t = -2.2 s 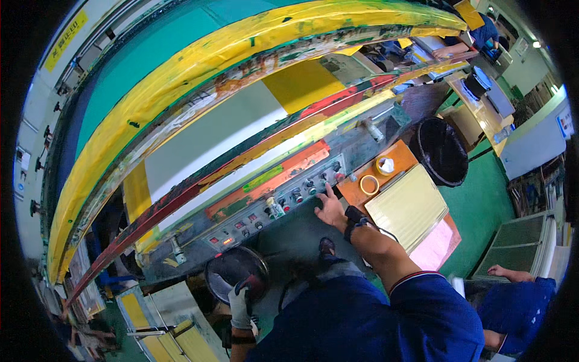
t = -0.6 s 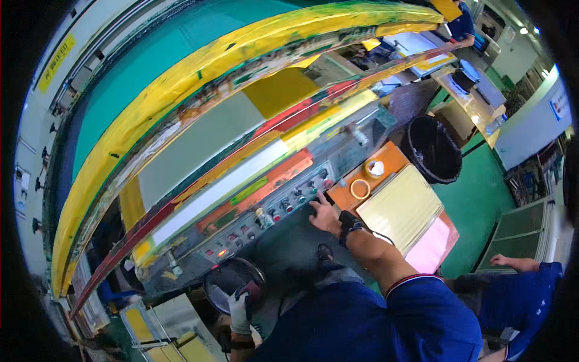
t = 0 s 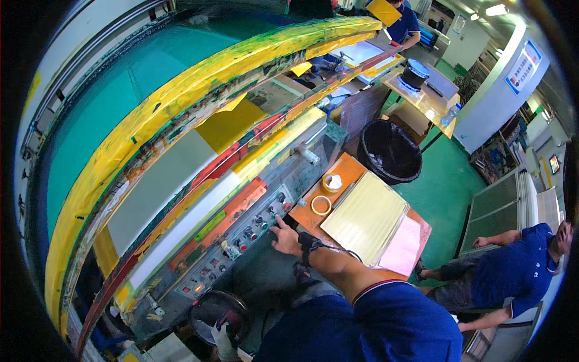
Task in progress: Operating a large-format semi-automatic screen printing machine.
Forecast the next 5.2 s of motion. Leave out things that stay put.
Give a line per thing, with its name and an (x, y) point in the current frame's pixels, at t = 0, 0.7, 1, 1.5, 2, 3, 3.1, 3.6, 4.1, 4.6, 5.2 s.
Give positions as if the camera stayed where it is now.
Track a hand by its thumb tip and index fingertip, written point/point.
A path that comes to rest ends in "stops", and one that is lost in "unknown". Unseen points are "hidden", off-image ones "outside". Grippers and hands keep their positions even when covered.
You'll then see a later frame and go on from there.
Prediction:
red ink scraper: (233, 323) (232, 323) (232, 325) (233, 320) (248, 295) (353, 300) (363, 296) (424, 239) (479, 155) (352, 292) (366, 268)
left hand: (227, 323)/(228, 316) (232, 327)/(226, 318) (226, 324)/(226, 317) (233, 325)/(228, 316) (242, 294)/(246, 291) (351, 300)/(352, 297) (359, 295)/(360, 290) (463, 138)/(461, 139) (480, 159)/(478, 154) (348, 290)/(350, 282) (360, 269)/(366, 261)
right hand: (274, 243)/(272, 228) (274, 243)/(271, 228) (271, 244)/(268, 229) (276, 246)/(272, 232) (316, 263)/(316, 254) (410, 290)/(404, 287) (424, 274)/(415, 269) (464, 248)/(450, 233) (494, 221)/(481, 211) (458, 307)/(447, 299) (450, 258)/(438, 250)

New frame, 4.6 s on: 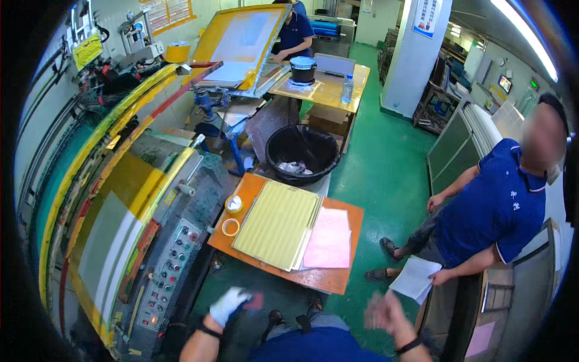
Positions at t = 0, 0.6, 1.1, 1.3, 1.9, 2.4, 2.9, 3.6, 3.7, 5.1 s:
red ink scraper: (254, 300) (254, 274) (221, 352) outside outside outside (180, 356) outside outside (188, 358)
left hand: (246, 299)/(250, 292) (246, 277)/(252, 268) (219, 353)/(219, 348) outside outside outside (176, 361)/(178, 357) outside outside (183, 359)/(185, 354)
right hand: (391, 285)/(377, 279) (356, 233)/(341, 231) (251, 286)/(255, 289) (212, 288)/(217, 290) (172, 297)/(180, 301) (168, 286)/(177, 293) (183, 286)/(191, 288) (188, 269)/(191, 258) (187, 270)/(191, 258) (191, 267)/(192, 259)

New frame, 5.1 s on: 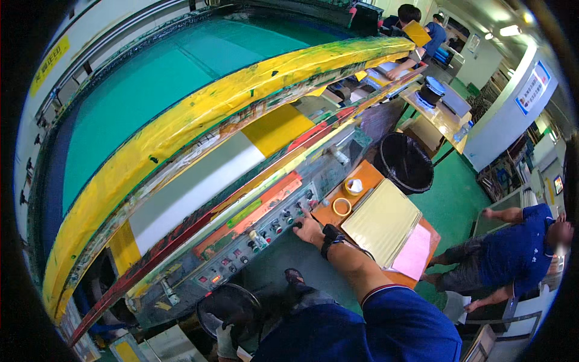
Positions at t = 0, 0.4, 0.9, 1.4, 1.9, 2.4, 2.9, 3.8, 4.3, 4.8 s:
red ink scraper: (238, 324) (232, 323) (234, 327) (234, 327) (233, 331) (232, 334) hidden hidden (234, 326) (267, 305)
left hand: (231, 324)/(235, 318) (231, 325)/(233, 320) (235, 330)/(234, 323) (231, 327)/(233, 322) (224, 327)/(221, 321) (229, 332)/(231, 327) (235, 312)/(237, 308) (235, 311)/(238, 308) (230, 323)/(232, 321) (263, 313)/(262, 305)
right hand: (294, 230)/(295, 221) (295, 231)/(295, 220) (295, 230)/(294, 219) (296, 232)/(297, 218) (290, 233)/(289, 220) (290, 236)/(292, 221) (286, 234)/(288, 223) (288, 239)/(289, 227) (315, 250)/(314, 246) (376, 335)/(376, 338)

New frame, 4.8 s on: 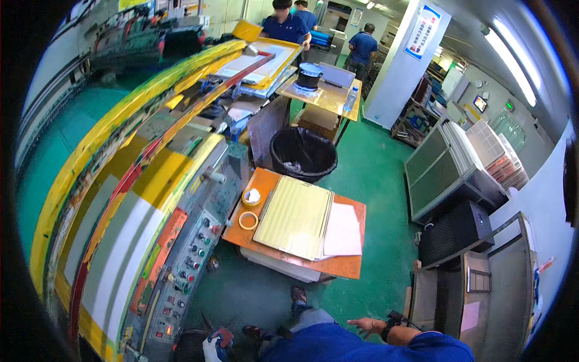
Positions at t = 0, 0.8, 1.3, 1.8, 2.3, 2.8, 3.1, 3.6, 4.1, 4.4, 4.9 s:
red ink scraper: (224, 336) (247, 302) (369, 142) (251, 309) outside outside outside outside outside outside outside
left hand: (226, 345)/(221, 337) (243, 301)/(244, 297) (370, 136)/(368, 140) (245, 308)/(247, 304) outside/(230, 360) outside outside outside outside (233, 361)/(231, 358) outside
right hand: (347, 322)/(353, 324) (353, 253)/(349, 257) (363, 246)/(351, 246) (339, 252)/(332, 254) (239, 269)/(241, 265) (215, 265)/(215, 250) (215, 264)/(214, 248) (219, 262)/(216, 255) (210, 272)/(205, 261) (237, 271)/(235, 262) (236, 295)/(232, 288)

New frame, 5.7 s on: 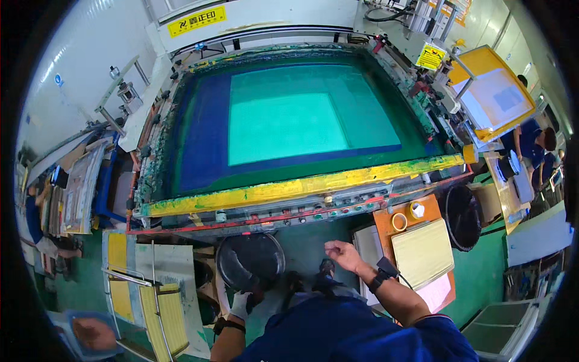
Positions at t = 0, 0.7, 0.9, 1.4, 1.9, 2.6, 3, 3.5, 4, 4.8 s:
red ink scraper: (256, 297) (252, 291) (251, 291) (256, 282) (314, 261) (331, 266) (394, 274) (403, 273) (425, 248) (358, 71)
left hand: (250, 291)/(252, 289) (247, 285)/(248, 282) (243, 282)/(245, 278) (251, 281)/(255, 276) (310, 255)/(317, 252) (329, 259)/(333, 259) (390, 275)/(397, 270) (401, 276)/(407, 269) (422, 249)/(425, 242) (355, 65)/(356, 64)
right hand: (328, 253)/(326, 247) (331, 261)/(330, 257) (333, 264)/(332, 260) (337, 273)/(336, 269) (477, 258)/(462, 239) (418, 314)/(412, 313) (406, 282)/(410, 277) (406, 279)/(408, 278) (430, 252)/(434, 252) (401, 175)/(404, 174)

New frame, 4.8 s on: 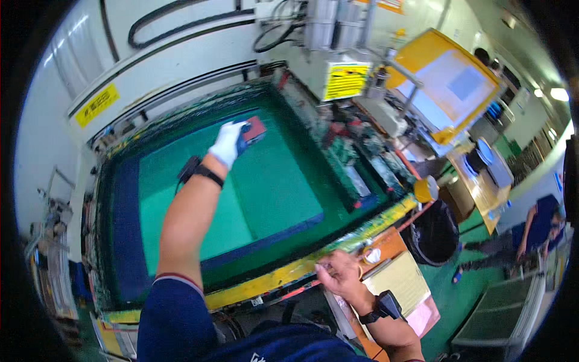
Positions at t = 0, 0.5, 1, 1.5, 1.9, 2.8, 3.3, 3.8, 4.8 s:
red ink scraper: (254, 128) (263, 112) (263, 113) (264, 115) (264, 116) (302, 153) (302, 175) (313, 201) (323, 204)
left hand: (248, 122)/(250, 119) (263, 110)/(263, 109) (233, 99)/(239, 98) (278, 114)/(282, 116) (266, 111)/(272, 112) (296, 145)/(294, 145) (305, 170)/(305, 173) (305, 185)/(317, 182) (318, 197)/(326, 199)
right hand: (318, 266)/(322, 264) (307, 262)/(315, 259) (299, 253)/(305, 248) (306, 264)/(315, 261) (299, 264)/(313, 264) (299, 256)/(312, 256) (300, 259)/(316, 259) (297, 261)/(315, 262) (302, 259)/(319, 261)

